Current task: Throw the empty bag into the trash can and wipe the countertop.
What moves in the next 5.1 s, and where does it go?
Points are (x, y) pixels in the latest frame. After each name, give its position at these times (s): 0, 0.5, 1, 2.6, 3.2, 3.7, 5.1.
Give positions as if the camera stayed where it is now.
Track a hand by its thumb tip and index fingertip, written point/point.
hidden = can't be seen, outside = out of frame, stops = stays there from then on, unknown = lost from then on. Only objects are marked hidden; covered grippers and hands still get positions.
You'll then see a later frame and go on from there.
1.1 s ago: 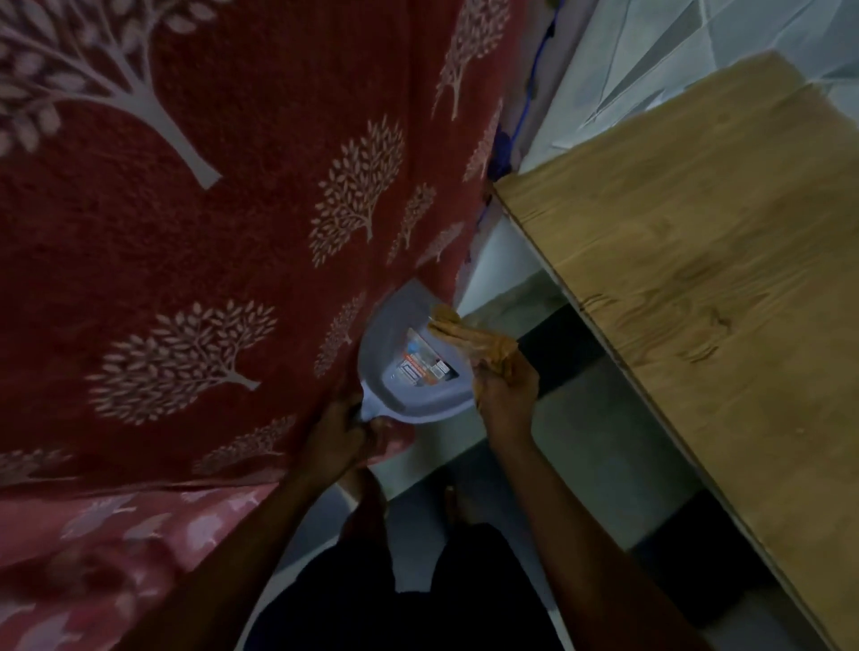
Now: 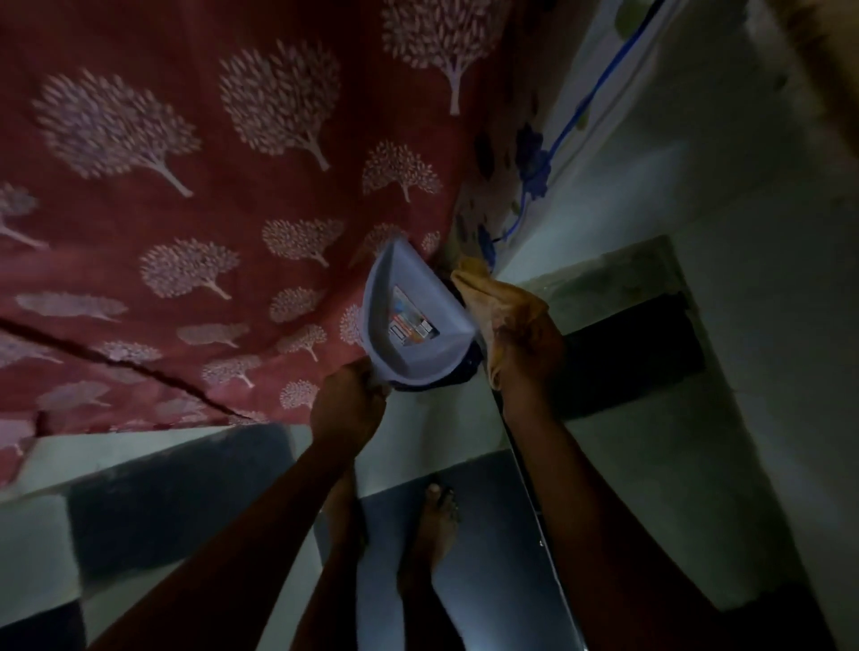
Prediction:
lavender plastic dustpan: (411, 319) (405, 316) (421, 301) (404, 325) (407, 332) stops
orange cloth: hidden hidden (508, 330) (455, 320) (421, 308) (402, 185) outside
left hand: (387, 385)/(382, 384) (368, 398)/(378, 359) (375, 378)/(379, 346) (366, 365)/(353, 359) (363, 289)/(377, 313) (352, 166)/(378, 166) unknown

